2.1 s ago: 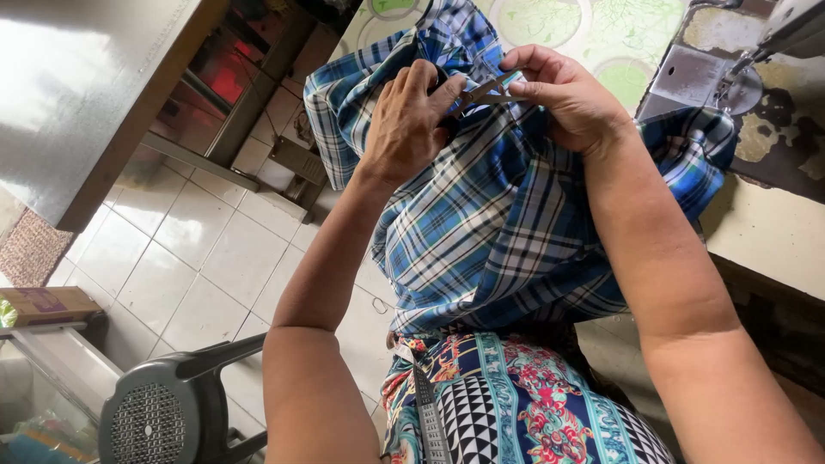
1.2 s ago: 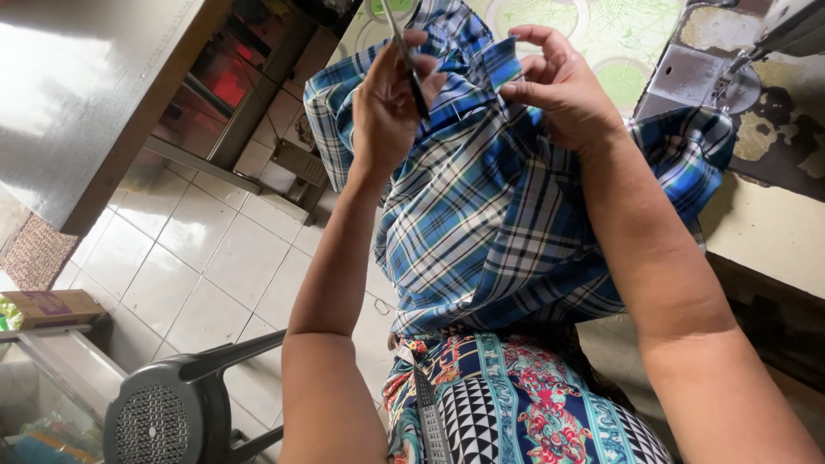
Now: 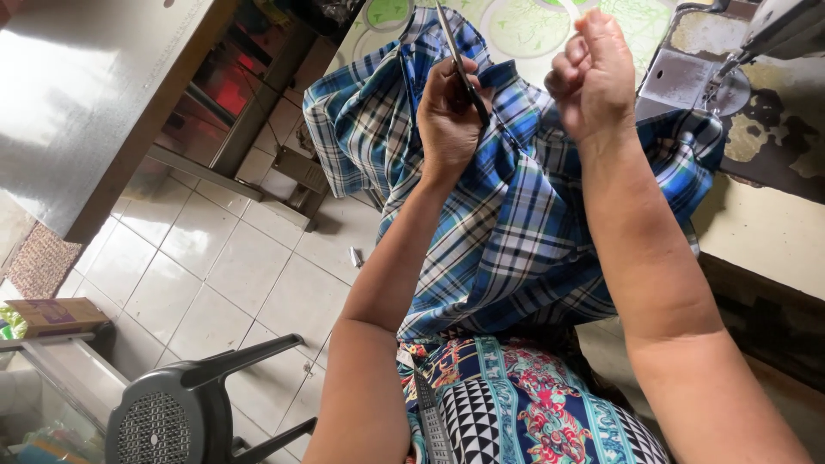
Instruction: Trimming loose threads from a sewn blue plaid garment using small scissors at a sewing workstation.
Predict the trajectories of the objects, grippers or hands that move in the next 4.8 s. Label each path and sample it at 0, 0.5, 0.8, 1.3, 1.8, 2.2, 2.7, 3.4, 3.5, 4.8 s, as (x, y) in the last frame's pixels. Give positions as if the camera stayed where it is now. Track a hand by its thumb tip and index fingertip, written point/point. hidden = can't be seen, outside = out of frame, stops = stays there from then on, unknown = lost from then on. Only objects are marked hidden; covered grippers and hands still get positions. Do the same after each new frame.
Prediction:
black-handled scissors: (460, 67) (489, 96) (474, 97) (484, 84) (489, 79) (487, 78) (450, 62) (365, 66) (383, 72) (540, 66)
left hand: (491, 97)/(475, 71) (506, 113)/(493, 80) (504, 115)/(483, 73) (456, 126)/(462, 73) (459, 118)/(469, 70) (454, 118)/(472, 75) (453, 97)/(446, 61) (403, 79)/(351, 52) (414, 81)/(376, 58) unknown
right hand: (592, 9)/(580, 31) (497, 83)/(525, 71) (515, 75)/(529, 50) (509, 81)/(518, 58) (508, 81)/(518, 59) (505, 84)/(517, 62) (511, 75)/(513, 51) (541, 43)/(537, 47) (530, 55)/(526, 51) (498, 115)/(496, 74)

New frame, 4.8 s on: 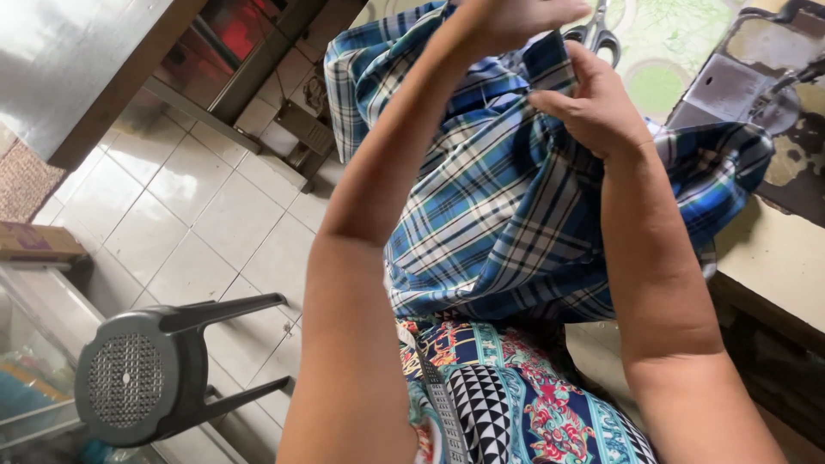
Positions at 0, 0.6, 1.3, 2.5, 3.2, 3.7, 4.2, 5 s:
blue plaid garment: (516, 187) (490, 196) (465, 227) (499, 234) (502, 234) (511, 233) (510, 239) (516, 234)
right hand: (531, 93)/(536, 47) (542, 123)/(532, 96) (433, 155)/(441, 157) (519, 119)/(525, 132) (488, 166)/(517, 113) (493, 154)/(487, 148) (489, 153)/(495, 149) (513, 128)/(527, 149)

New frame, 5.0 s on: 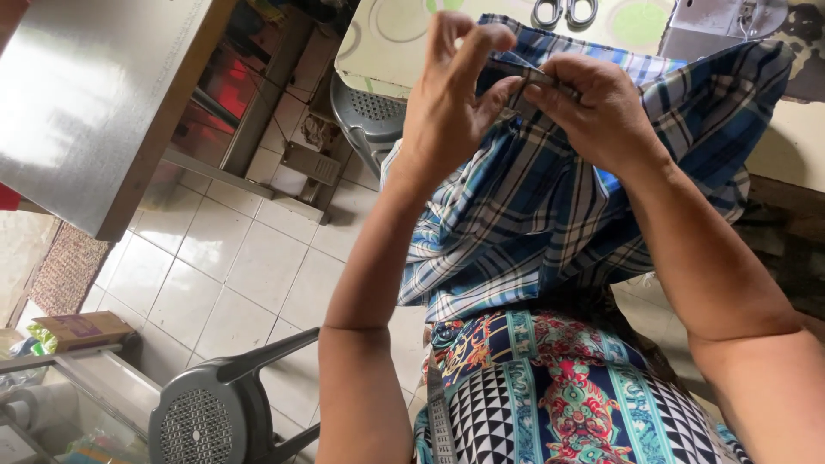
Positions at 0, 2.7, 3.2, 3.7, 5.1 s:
blue plaid garment: (554, 187) (320, 288) (283, 220) (542, 159) (537, 154)
left hand: (512, 82)/(507, 57) (205, 369)/(203, 356) outside outside outside
right hand: (527, 89)/(545, 105) (413, 263)/(417, 259) (322, 181)/(335, 149) (737, 81)/(778, 73) outside/(691, 9)

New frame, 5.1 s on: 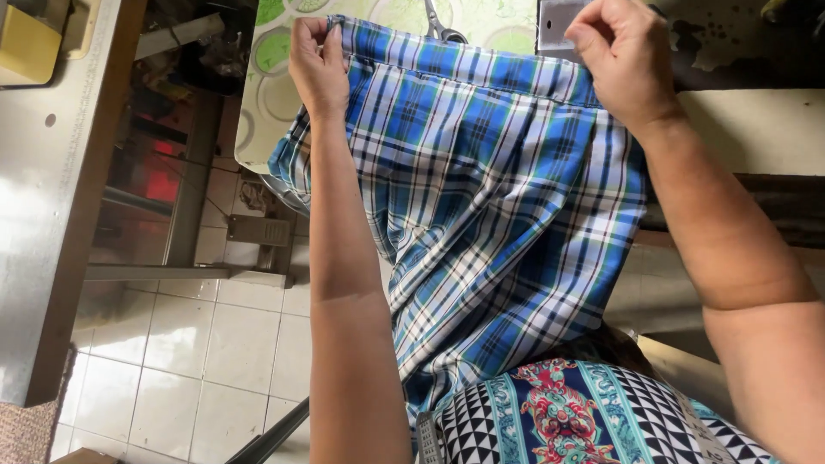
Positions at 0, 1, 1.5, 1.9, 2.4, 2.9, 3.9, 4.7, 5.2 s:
blue plaid garment: (477, 193) (474, 195) (475, 195) (472, 203) (480, 205) (490, 206) (475, 201) stops
black-handled scissors: (438, 23) (438, 23) (438, 23) (438, 23) (438, 23) (476, 25) hidden (437, 99) (441, 96)
left hand: (335, 27)/(331, 36) (338, 28)/(334, 38) (341, 31)/(336, 20) (337, 33)/(340, 25) outside/(400, 2) (452, 13)/(450, 14) unknown
right hand: (570, 26)/(574, 38) (571, 90)/(570, 93) (506, 91)/(502, 86) (475, 98)/(454, 94) (476, 87)/(478, 85) (483, 69)/(484, 71) (481, 62)/(484, 65) stops

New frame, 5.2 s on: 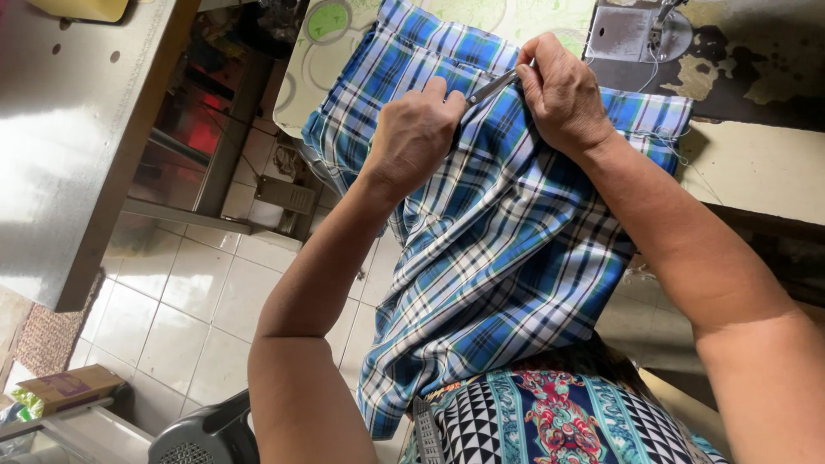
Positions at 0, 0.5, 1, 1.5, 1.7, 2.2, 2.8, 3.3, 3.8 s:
black-handled scissors: (476, 97) (479, 98) (481, 97) (479, 118) (487, 120) (494, 116) stops
left hand: (445, 97)/(442, 120) (449, 98)/(445, 117) (448, 94)/(448, 116) (451, 119)/(457, 113) (460, 115)/(454, 132) (469, 115)/(460, 134) (468, 120)/(463, 138) (462, 118)/(467, 136) (465, 119)/(469, 132)
right hand: (524, 67)/(524, 68) (523, 69)/(523, 70) (524, 67)/(524, 71) (540, 47)/(542, 53) (542, 46)/(543, 50) (539, 50)/(539, 53) (533, 54)/(534, 58) stops

